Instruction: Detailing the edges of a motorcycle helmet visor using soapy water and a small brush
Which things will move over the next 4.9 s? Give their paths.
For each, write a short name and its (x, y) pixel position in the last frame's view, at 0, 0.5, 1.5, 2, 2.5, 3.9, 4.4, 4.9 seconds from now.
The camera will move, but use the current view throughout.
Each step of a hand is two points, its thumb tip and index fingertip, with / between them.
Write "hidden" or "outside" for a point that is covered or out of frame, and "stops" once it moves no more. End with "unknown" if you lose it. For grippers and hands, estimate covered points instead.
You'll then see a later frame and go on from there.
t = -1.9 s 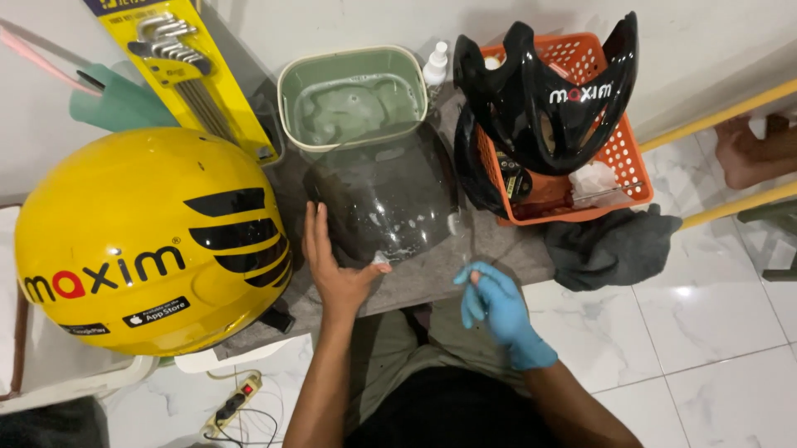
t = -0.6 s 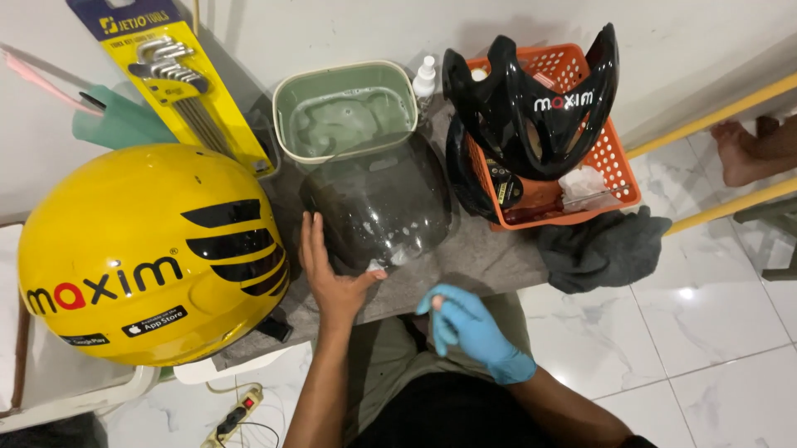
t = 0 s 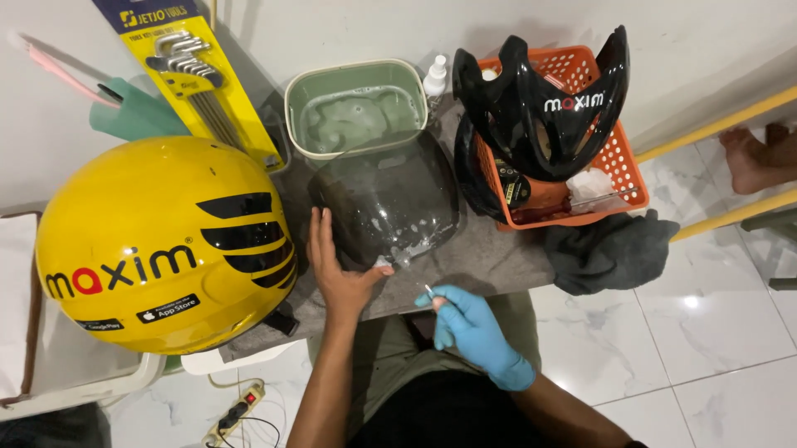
clear toothbrush: (421, 283) (420, 286) (465, 246) (457, 255) (446, 262) (459, 252) (461, 244) (440, 255)
left hand: (398, 271)/(323, 211) (399, 271)/(323, 210) (398, 270)/(322, 211) (398, 273)/(323, 212) (398, 271)/(323, 211) (401, 272)/(324, 211) (400, 273)/(324, 210) (394, 267)/(318, 243)
right hand: (433, 302)/(422, 305) (430, 301)/(420, 312) (470, 265)/(451, 282) (461, 273)/(445, 292) (450, 278)/(434, 298) (466, 278)/(445, 278) (468, 272)/(446, 275) (451, 280)/(435, 287)

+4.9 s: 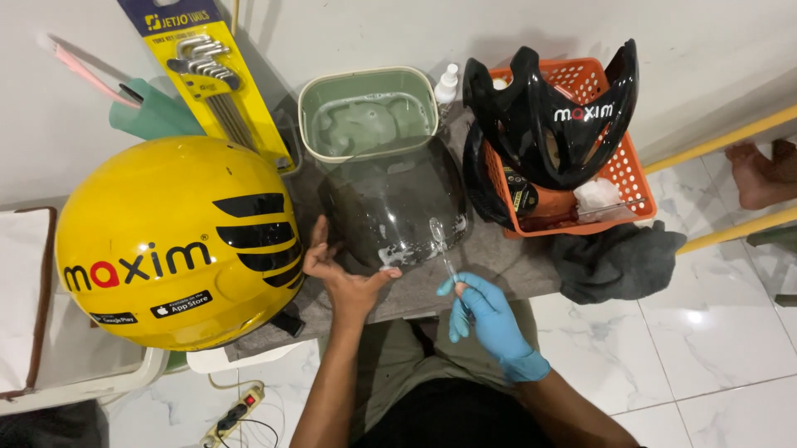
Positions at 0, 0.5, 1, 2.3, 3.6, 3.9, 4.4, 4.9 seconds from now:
clear toothbrush: (447, 260) (445, 260) (408, 272) (470, 243) (410, 113) (396, 110) (401, 108) (478, 102)
left hand: (402, 270)/(327, 244) (403, 272)/(339, 234) (400, 269)/(344, 234) (400, 270)/(338, 230) (393, 280)/(333, 226) (388, 278)/(336, 223) (377, 276)/(331, 219) (363, 250)/(326, 207)
right hand: (457, 285)/(440, 292) (453, 282)/(431, 287) (417, 292)/(399, 299) (480, 263)/(457, 283) (438, 122)/(422, 109) (407, 112)/(413, 110) (417, 110)/(426, 113) (517, 122)/(493, 116)

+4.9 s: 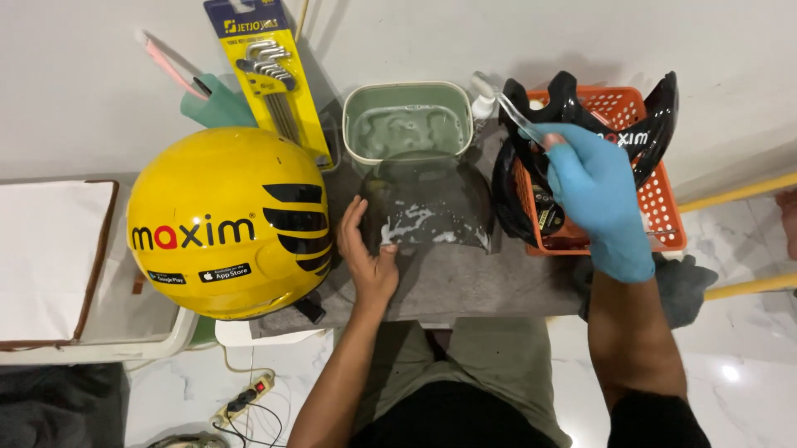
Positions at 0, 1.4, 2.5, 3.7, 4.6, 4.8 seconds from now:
clear toothbrush: (517, 117) (492, 283) (490, 240) (469, 272) (467, 275) (492, 236)
tinted helmet visor: (423, 207) (427, 229) stops
left hand: (392, 245)/(362, 202) (389, 287)/(362, 223) stops
right hand: (552, 139)/(530, 132) (519, 298)/(508, 281) (513, 270)/(503, 246) (499, 286)/(478, 265) (496, 296)/(474, 271) (517, 265)/(505, 242)

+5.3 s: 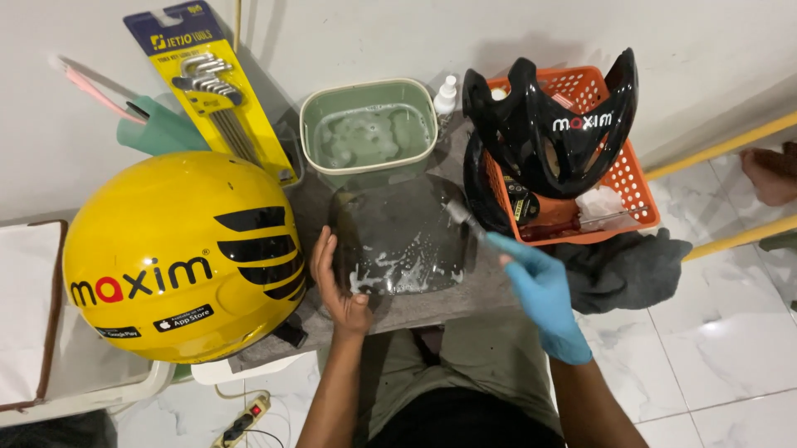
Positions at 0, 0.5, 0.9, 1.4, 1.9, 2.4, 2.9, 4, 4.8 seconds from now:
clear toothbrush: (478, 231) (454, 283) (460, 263) (452, 267) (463, 220) (479, 204) (450, 271) (452, 245) (458, 268)
right hand: (494, 274)/(485, 257) (476, 301)/(462, 282) (481, 282)/(468, 260) (479, 277)/(462, 261) (485, 253)/(468, 231) (501, 227)/(491, 203) (483, 287)/(458, 265) (482, 274)/(467, 251) (486, 288)/(473, 270)

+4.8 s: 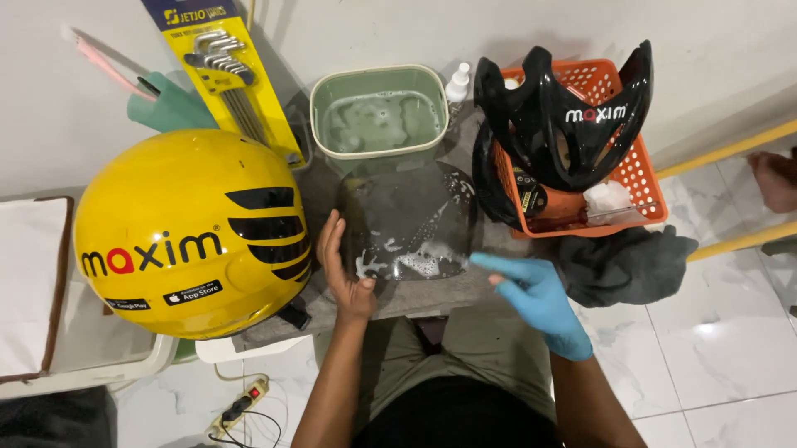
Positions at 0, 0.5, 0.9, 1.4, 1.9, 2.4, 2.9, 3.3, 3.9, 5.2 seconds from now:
clear toothbrush: (464, 258) (482, 221) (468, 265) (480, 237) (487, 226) (480, 247) (476, 272) (476, 272) (465, 293) (465, 280)
right hand: (492, 278)/(480, 260) (497, 247)/(493, 225) (489, 280)/(479, 263) (492, 262)/(484, 242) (501, 256)/(492, 239) (496, 275)/(490, 262) (477, 294)/(471, 303) (480, 293)/(469, 306) (461, 315)/(445, 331) (460, 301)/(439, 327)

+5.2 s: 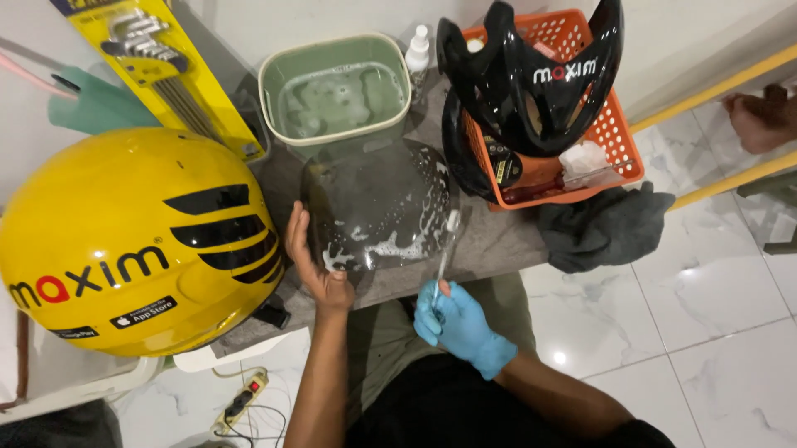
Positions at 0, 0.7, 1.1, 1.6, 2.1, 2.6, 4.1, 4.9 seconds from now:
clear toothbrush: (445, 259) (368, 296) (441, 282) (371, 292) (440, 279) (442, 275) (496, 190) (483, 204)
right hand: (442, 281)/(423, 309) (368, 320)/(359, 348) (439, 306)/(427, 333) (375, 319)/(371, 345) (438, 307)/(437, 338) (448, 296)/(444, 323) (505, 219)/(478, 239) (497, 242)/(495, 203)

